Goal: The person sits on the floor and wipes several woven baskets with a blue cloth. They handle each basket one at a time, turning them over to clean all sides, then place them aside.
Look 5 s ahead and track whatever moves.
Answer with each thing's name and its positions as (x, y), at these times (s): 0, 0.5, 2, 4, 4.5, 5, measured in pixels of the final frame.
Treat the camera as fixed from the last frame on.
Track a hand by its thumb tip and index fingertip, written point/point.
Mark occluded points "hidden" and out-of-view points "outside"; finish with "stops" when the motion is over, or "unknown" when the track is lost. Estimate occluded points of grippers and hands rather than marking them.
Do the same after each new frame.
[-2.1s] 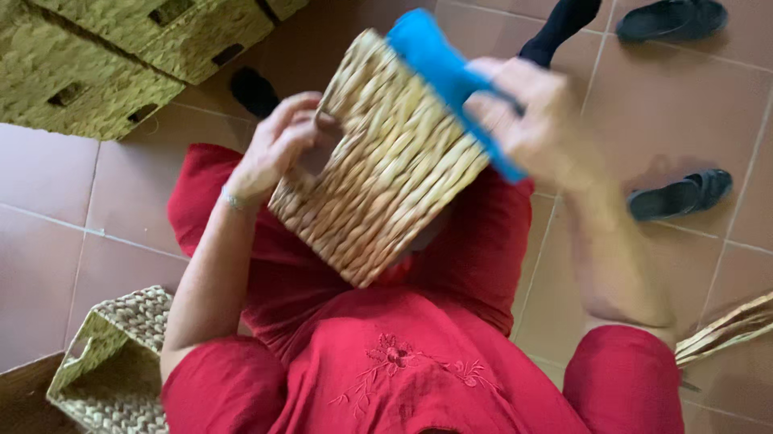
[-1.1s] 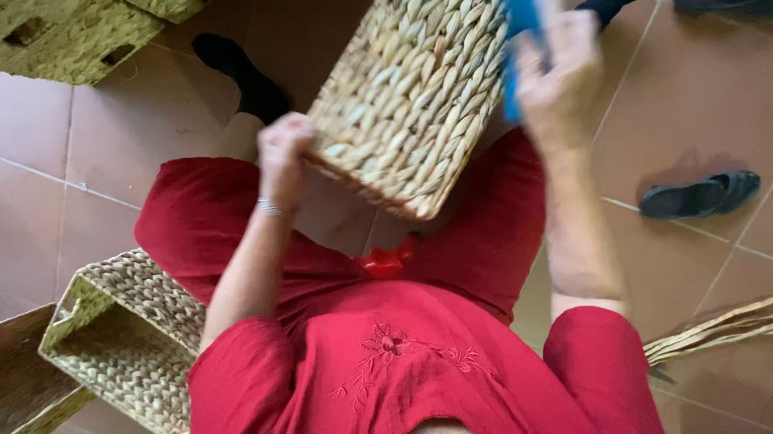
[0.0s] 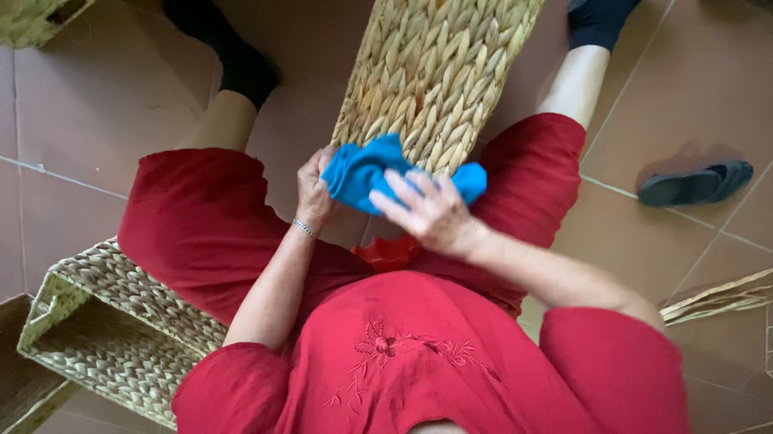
blue cloth: (380, 176) outside (637, 137) (524, 102) (511, 96) (512, 102)
woven rectangular basket: (429, 78) (393, 97) (728, 18) (746, 94) stops
left hand: (329, 152)/(341, 157) (311, 156)/(325, 167) outside unknown
right hand: (394, 209)/(378, 193) (456, 30)/outside (702, 147)/(683, 118) (561, 79)/(539, 73) (524, 82)/(521, 75) (520, 90)/(521, 82)

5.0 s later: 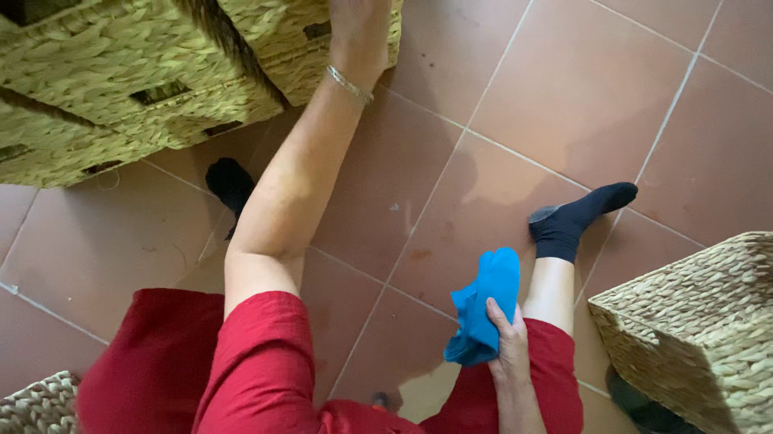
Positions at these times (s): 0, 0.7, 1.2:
blue cloth: (486, 307) (517, 319) (578, 348)
woven rectangular basket: hidden (472, 250) (418, 262)
left hand: outside (452, 178)/(419, 206) (282, 294)/(307, 273)
right hand: (492, 302)/(494, 288) (555, 322)/(538, 294) (567, 381)/(570, 351)

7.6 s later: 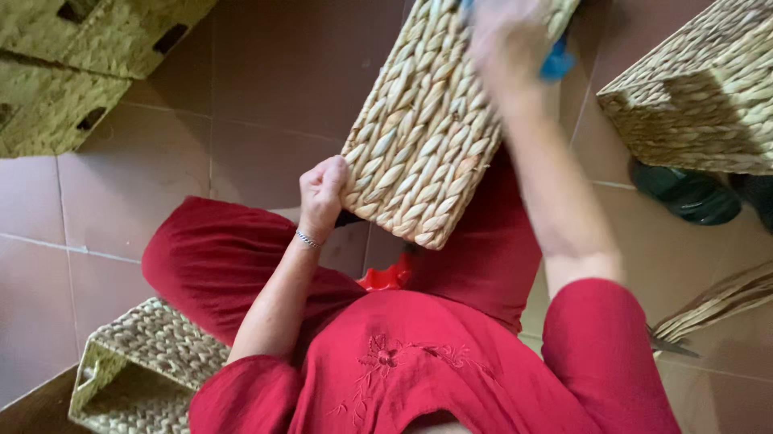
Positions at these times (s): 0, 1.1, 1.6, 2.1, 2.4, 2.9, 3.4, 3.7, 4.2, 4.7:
blue cloth: (553, 60) (602, 6) outside (456, 197) outside (439, 113) (427, 172) (437, 197) (419, 245) (465, 39)
woven rectangular basket: (441, 121) (463, 125) outside (473, 58) (473, 111) (493, 60) (459, 99) (469, 155) (469, 109) (434, 153)
left hand: (340, 157)/(344, 182) (477, 55)/(475, 51) (408, 58)/(425, 51) (370, 116)/(389, 99) (383, 147)/(398, 126) (385, 99)/(415, 110) (354, 163)/(379, 150) (365, 202)/(391, 197) (357, 155)/(383, 148) (352, 184)/(372, 192)
right hand: outside outside (613, 49)/outside (447, 251)/(437, 222) outside (457, 164)/(445, 130) (429, 223)/(401, 189) (458, 234)/(432, 213) (419, 285)/(399, 261) (449, 89)/(453, 27)

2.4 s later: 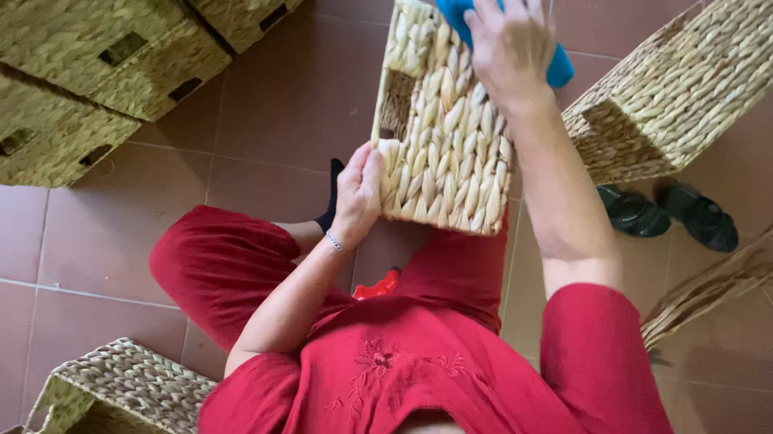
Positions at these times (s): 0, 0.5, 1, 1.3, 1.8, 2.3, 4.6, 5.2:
blue cloth: (471, 18) (420, 122) (414, 163) (423, 181) (409, 225) (437, 61) (483, 115) (510, 120)
woven rectangular basket: (444, 127) (456, 91) (434, 117) (444, 163) (442, 127) (416, 165) (422, 180) (409, 197)
left hand: (376, 154)/(387, 141) (377, 120)/(400, 131) (352, 169)/(371, 162) (359, 206)/(381, 204) (353, 166)/(374, 164) (348, 193)/(364, 203) (346, 217)/(361, 210) (360, 92)/(386, 113)
right hand: (470, 21)/outside (436, 163)/(425, 133) (416, 210)/(394, 177) (441, 215)/(419, 192) (410, 265)/(393, 239) (427, 100)/(429, 51) (492, 95)/(499, 91) (517, 153)/(537, 118)

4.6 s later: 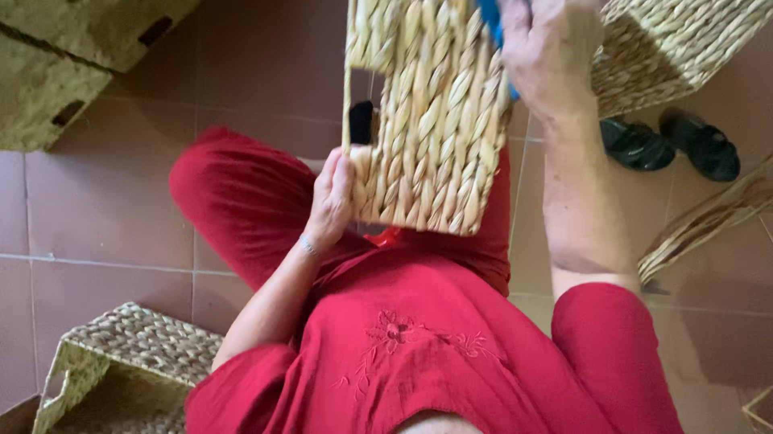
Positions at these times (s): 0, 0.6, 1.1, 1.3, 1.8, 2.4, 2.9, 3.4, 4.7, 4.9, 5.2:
blue cloth: (493, 30) (531, 23) (450, 114) (414, 137) (474, 2) (506, 6) (392, 157) (503, 11) outside (527, 8) (366, 102)
woven rectangular basket: (425, 115) (418, 125) (425, 36) (444, 40) (431, 95) (425, 89) (429, 66) (417, 91) (412, 65) (426, 63) (430, 40)
left hand: (346, 160)/(361, 152) (356, 3)/(387, 30) (358, 97)/(372, 97) (362, 124)/(371, 119) (361, 144)/(363, 151) (349, 138)/(353, 155) (339, 131)/(351, 143) (342, 118)/(350, 139) (324, 78)/(325, 105) (333, 86)/(332, 115) (322, 85)/(328, 104)
right hand: (505, 3)/outside (538, 63)/(562, 18) (457, 139)/(465, 106) (423, 171)/(413, 148) (463, 16)/outside outside (391, 181)/(369, 165) outside outside outside (373, 135)/(348, 111)

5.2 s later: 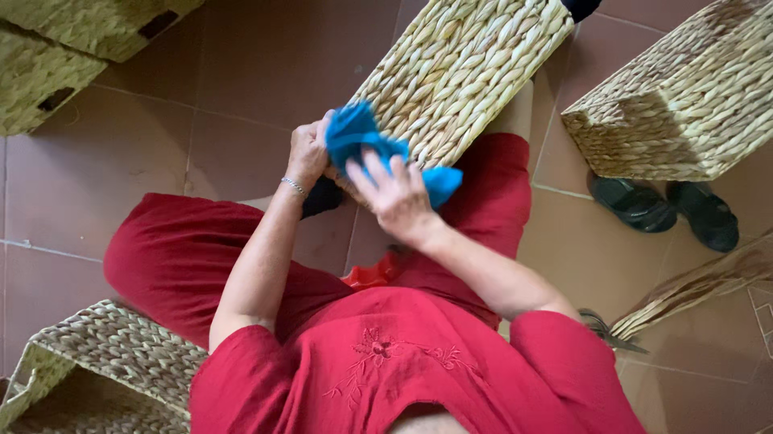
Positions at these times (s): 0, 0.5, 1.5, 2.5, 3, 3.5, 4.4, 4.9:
blue cloth: (374, 151) (507, 24) (398, 121) outside (386, 152) (424, 126) (540, 46) (452, 151)
woven rectangular basket: (449, 82) (434, 104) (445, 80) (435, 92) (430, 96) (413, 101) (422, 21) (392, 72)
left hand: (331, 113)/(335, 130) (341, 115)/(341, 134) (371, 104)/(338, 88) (349, 101)/(347, 108) (332, 98)/(332, 113) (347, 53)/(345, 62) (324, 90)/(334, 95) (311, 119)/(327, 125)
right hand: (377, 184)/(354, 159) (495, 38)/(497, 5) outside/(570, 416) (524, 0)/outside (413, 182)/(398, 165) unknown

